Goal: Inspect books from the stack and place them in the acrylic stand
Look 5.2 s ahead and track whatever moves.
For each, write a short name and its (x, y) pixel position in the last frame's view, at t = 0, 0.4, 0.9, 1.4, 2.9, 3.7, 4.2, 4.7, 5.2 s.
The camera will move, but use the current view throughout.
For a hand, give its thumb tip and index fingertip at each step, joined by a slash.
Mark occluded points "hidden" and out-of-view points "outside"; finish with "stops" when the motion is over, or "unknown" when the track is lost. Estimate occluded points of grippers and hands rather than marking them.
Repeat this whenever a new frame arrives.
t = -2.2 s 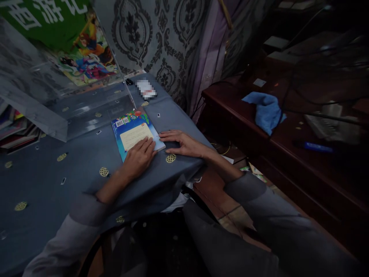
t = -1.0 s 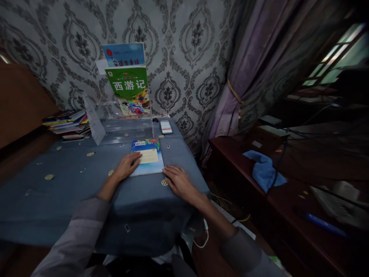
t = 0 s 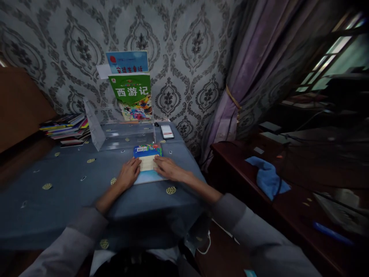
left hand: (139, 166)/(142, 161) (141, 164)/(143, 160) (140, 154)/(142, 148) (139, 152)/(140, 151) (156, 152)/(161, 148) (156, 155)/(162, 152) (157, 170)/(165, 166) (158, 196)/(167, 185) (149, 200)/(157, 184)
right hand: (154, 169)/(152, 161) (156, 150)/(155, 145) (160, 148)/(158, 143) (161, 147)/(158, 142) (162, 147)/(158, 145) (161, 157)/(156, 155) (163, 169)/(157, 167) (168, 191)/(160, 186) (165, 188)/(157, 185)

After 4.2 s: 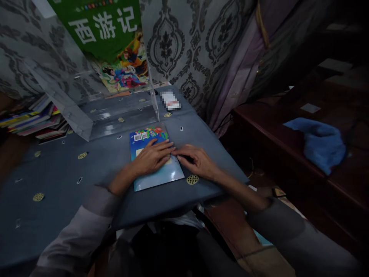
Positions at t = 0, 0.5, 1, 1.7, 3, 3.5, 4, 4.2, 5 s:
blue children's book with carp cover: (154, 155) (152, 158) (152, 157) (154, 156) (153, 147) (151, 150) (154, 156) stops
left hand: (169, 158)/(177, 150) (178, 192)/(186, 175) (168, 199)/(173, 176) (159, 197)/(160, 171) (120, 151)/(111, 132) (127, 128)/(121, 117) (133, 139)/(134, 137) stops
right hand: (178, 158)/(169, 156) (191, 186)/(179, 182) (187, 184)/(176, 182) (156, 137)/(153, 129) (178, 160)/(170, 158) (172, 158)/(179, 162) (168, 166)/(180, 166) (170, 166)/(178, 164) (156, 140)/(155, 128)

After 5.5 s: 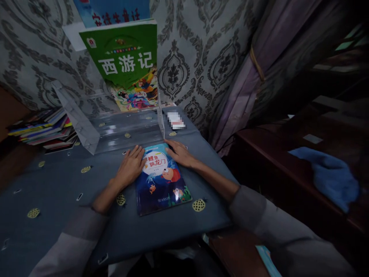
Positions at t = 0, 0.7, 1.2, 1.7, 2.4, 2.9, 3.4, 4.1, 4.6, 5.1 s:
blue children's book with carp cover: (160, 176) (158, 178) (158, 175) (155, 175) (156, 177) (156, 175) (150, 156) (146, 157) (143, 161) (142, 158)
left hand: (145, 159)/(145, 150) (165, 153)/(169, 144) (169, 162)/(174, 154) (184, 208)/(197, 201) (134, 159)/(129, 155) (136, 153)/(143, 155) (122, 134)/(139, 137) (129, 158)/(133, 158) unknown
right hand: (164, 148)/(162, 141) (167, 141)/(164, 136) (169, 140)/(163, 143) (165, 149)/(162, 149) (165, 182)/(162, 168) (164, 178)/(167, 159) (168, 148)/(165, 136) (163, 159)/(160, 146) (161, 166)/(159, 148) (161, 162)/(160, 147)

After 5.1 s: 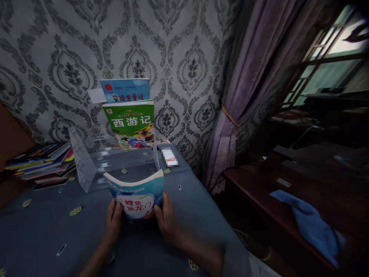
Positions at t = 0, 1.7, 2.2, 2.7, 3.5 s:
blue children's book with carp cover: (137, 199) (133, 110) (135, 116) (134, 119) (136, 126)
left hand: (119, 199)/(122, 199) (114, 125)/(115, 115) (116, 129)/(118, 121) (119, 132)/(118, 125) (119, 134)/(116, 128)
right hand: (155, 204)/(154, 188) (151, 119)/(151, 117) (150, 122)/(149, 118) (151, 125)/(151, 126) (153, 131)/(150, 124)

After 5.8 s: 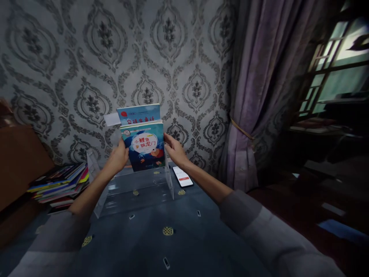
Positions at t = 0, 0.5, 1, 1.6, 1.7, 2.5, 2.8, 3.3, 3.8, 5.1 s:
black glossy book: (56, 175) (56, 175) (56, 175) (56, 175) (56, 175) (57, 174) (60, 173) (55, 177) (51, 179) (56, 233)
left hand: (127, 148)/(127, 141) (126, 151)/(126, 140) (127, 155)/(125, 140) (71, 179)/(78, 175) (67, 177)/(72, 174) (62, 180)/(61, 180) (58, 184)/(56, 178) (49, 191)/(57, 181) (56, 188)/(60, 180) (64, 210)/(65, 205)

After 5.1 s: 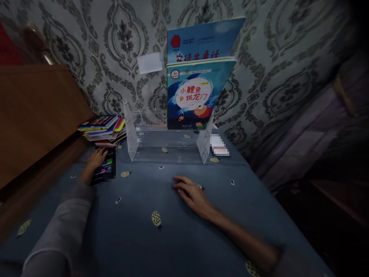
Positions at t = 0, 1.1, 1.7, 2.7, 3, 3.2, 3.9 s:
black glossy book: (104, 165) (117, 205) (153, 211) (184, 208) (182, 208) (185, 209) (186, 212)
left hand: (107, 151)/(106, 148) (121, 181)/(121, 171) (150, 192)/(149, 180) (181, 178)/(181, 178) (186, 179)/(188, 178) (188, 179)/(196, 176) (187, 181)/(201, 180)
right hand: (179, 189)/(171, 188) (179, 191)/(171, 189) (198, 187)/(191, 178) (207, 184)/(200, 185) (208, 184)/(198, 180) (208, 185)/(198, 182) (214, 228)/(199, 185)

